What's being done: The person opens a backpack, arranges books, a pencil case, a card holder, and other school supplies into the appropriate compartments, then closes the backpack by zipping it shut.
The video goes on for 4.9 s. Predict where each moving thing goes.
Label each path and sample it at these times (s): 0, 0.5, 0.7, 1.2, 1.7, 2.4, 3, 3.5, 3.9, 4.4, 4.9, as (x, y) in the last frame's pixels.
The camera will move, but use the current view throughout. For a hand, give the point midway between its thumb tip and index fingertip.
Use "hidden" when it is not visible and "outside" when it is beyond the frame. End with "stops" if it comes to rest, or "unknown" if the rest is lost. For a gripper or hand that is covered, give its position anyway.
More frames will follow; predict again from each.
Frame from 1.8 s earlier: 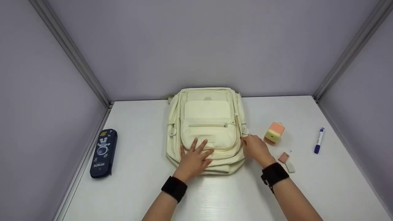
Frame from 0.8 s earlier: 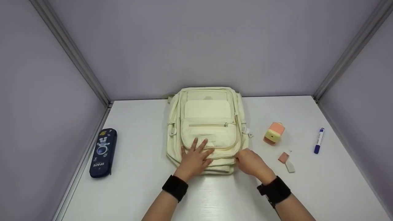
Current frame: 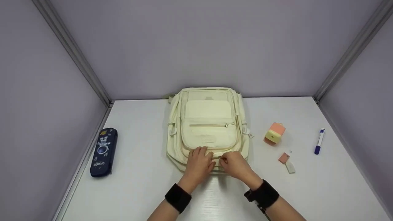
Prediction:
left hand: (214, 157) (217, 160) (217, 159) (216, 157) (217, 156) (197, 157) (181, 153) (178, 148) (179, 148) (177, 143) (176, 135)
right hand: (221, 161) (217, 164) (216, 164) (225, 152) (225, 151) (226, 148) (227, 150) (226, 153) (212, 151) (213, 158) (218, 161)

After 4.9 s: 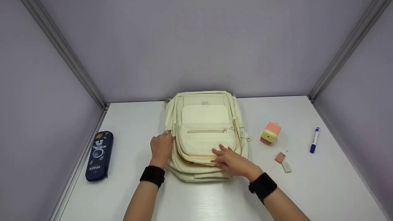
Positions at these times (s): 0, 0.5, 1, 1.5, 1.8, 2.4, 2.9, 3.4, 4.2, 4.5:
left hand: (173, 137) (171, 129) (171, 127) (172, 128) (185, 130) (199, 142) (196, 143) (192, 135) (186, 116) (185, 114)
right hand: (214, 162) (215, 163) (215, 163) (217, 161) (216, 152) (218, 142) (218, 143) (251, 122) (265, 128) (265, 129)

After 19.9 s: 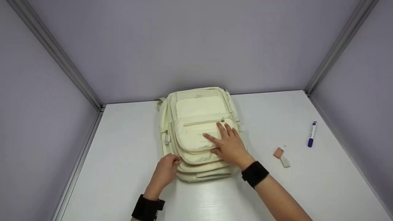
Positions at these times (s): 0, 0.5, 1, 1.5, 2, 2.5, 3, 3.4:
left hand: (180, 160) (193, 166) (206, 165) (201, 158) (200, 154) (202, 159) stops
right hand: (208, 141) (208, 141) (208, 141) (205, 158) (207, 164) (215, 162) (231, 157) (234, 153)

